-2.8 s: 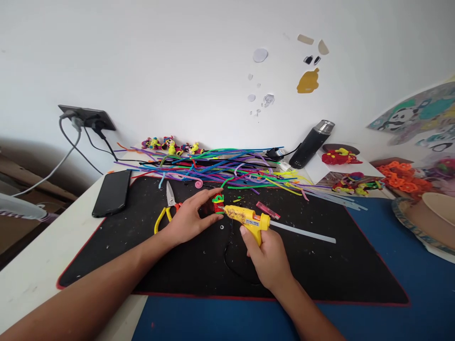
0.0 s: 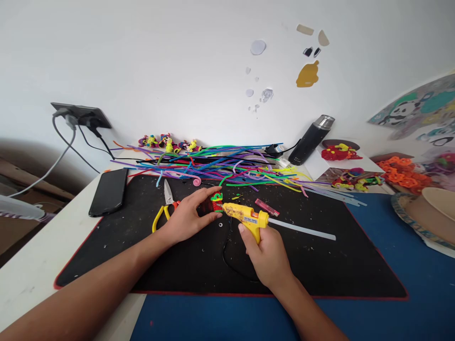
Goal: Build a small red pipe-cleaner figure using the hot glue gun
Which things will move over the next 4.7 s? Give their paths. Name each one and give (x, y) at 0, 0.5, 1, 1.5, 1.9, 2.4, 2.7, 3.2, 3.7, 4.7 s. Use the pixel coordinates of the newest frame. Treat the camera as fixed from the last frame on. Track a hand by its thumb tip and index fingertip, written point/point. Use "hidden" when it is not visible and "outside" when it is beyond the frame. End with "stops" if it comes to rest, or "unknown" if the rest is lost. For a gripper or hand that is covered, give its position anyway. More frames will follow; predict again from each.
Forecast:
yellow hot glue gun: (249, 218) (249, 218) (249, 218) (249, 219) (249, 219) (250, 218) (250, 218) (250, 218) (250, 217) (300, 232)
right hand: (241, 224)/(251, 246) (241, 224)/(251, 247) (242, 224)/(251, 247) (241, 225)/(250, 247) (242, 224)/(251, 247) (242, 224)/(252, 246) (242, 223)/(251, 246) (243, 223)/(251, 245) (242, 223)/(251, 244) (295, 230)/(287, 244)

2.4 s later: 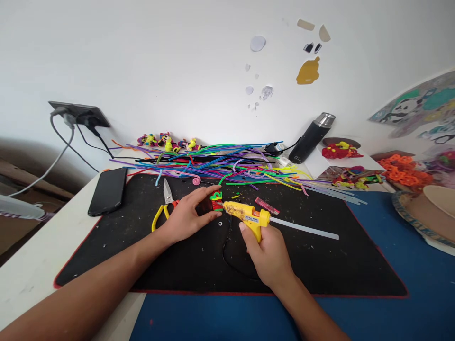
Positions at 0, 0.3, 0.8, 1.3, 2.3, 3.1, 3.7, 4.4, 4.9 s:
yellow hot glue gun: (250, 217) (250, 217) (250, 217) (249, 216) (300, 230) (281, 230) stops
right hand: (242, 223)/(252, 246) (242, 222)/(251, 245) (242, 222)/(251, 245) (242, 222)/(251, 243) (295, 229)/(287, 243) (282, 235)/(284, 245) (225, 225)/(222, 224) (225, 229)/(222, 229) (223, 216)/(226, 218)

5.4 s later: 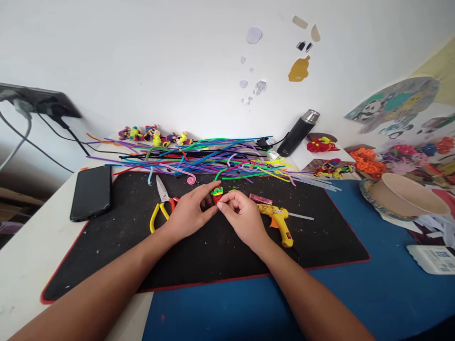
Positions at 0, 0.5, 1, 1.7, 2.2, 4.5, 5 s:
small googly eye: (219, 203) (219, 203) (218, 202) hidden hidden (212, 194) (221, 205)

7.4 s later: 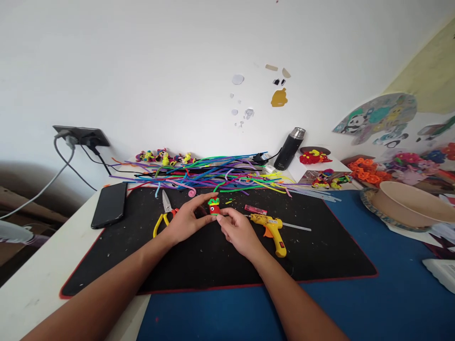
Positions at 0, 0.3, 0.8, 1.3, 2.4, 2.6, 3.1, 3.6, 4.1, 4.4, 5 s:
yellow hot glue gun: (271, 225) (271, 225) (271, 225) (271, 225) (271, 226) (270, 225) (274, 224) (263, 213) (245, 195) (248, 202) (243, 208)
red and green pipe-cleaner figure: (214, 207) (208, 200) stops
small googly eye: (212, 208) (206, 202) stops
left hand: (215, 215)/(218, 194) (211, 208)/(210, 187) (211, 208)/(209, 187) (211, 209)/(211, 188) (212, 209)/(212, 189) (212, 209)/(212, 189) (212, 210)/(211, 189) (212, 210)/(211, 189) (214, 210)/(213, 190) (214, 211)/(214, 190) (212, 209)/(211, 188)
right hand: (215, 215)/(215, 218) (214, 218)/(214, 219) (224, 212)/(221, 215) (225, 220)/(221, 220) (277, 231)/(281, 237) (268, 232)/(280, 242) (272, 227)/(280, 240) (267, 213)/(258, 222) (245, 198)/(234, 206) (247, 204)/(236, 215) (236, 212)/(241, 233)

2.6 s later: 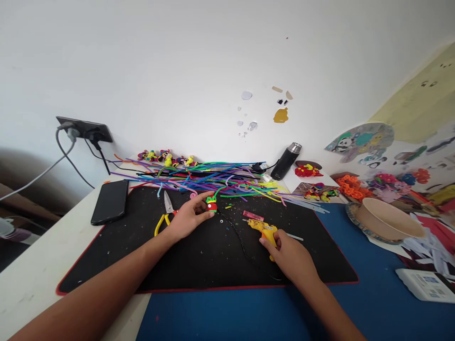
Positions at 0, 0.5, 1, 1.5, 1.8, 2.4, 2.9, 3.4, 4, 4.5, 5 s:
yellow hot glue gun: (267, 231) (271, 230) (263, 219) (249, 201) (251, 208) (244, 213) (241, 214) stops
right hand: (264, 237)/(275, 247) (270, 233)/(276, 246) (267, 219)/(257, 227) (249, 204)/(237, 211) (250, 210)/(238, 219) (238, 217)/(240, 236) (236, 220)/(241, 238) stops

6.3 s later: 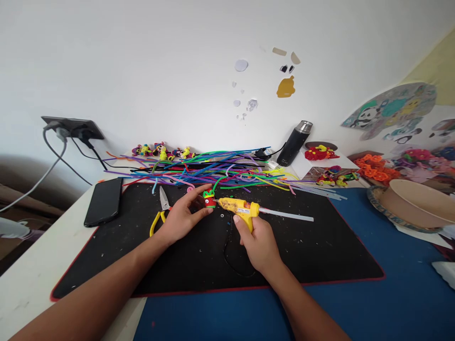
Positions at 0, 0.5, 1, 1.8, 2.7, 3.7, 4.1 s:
yellow hot glue gun: (242, 209) (242, 210) (241, 210) (268, 219) (274, 224) stops
small googly eye: (222, 215) (222, 215) (222, 215) (222, 215) (220, 220) (222, 210) (223, 205)
right hand: (236, 215)/(243, 235) (236, 216)/(243, 234) (236, 215)/(242, 234) (262, 221)/(262, 235) (224, 219)/(221, 218) (224, 218)/(222, 218) (221, 205)/(224, 207)

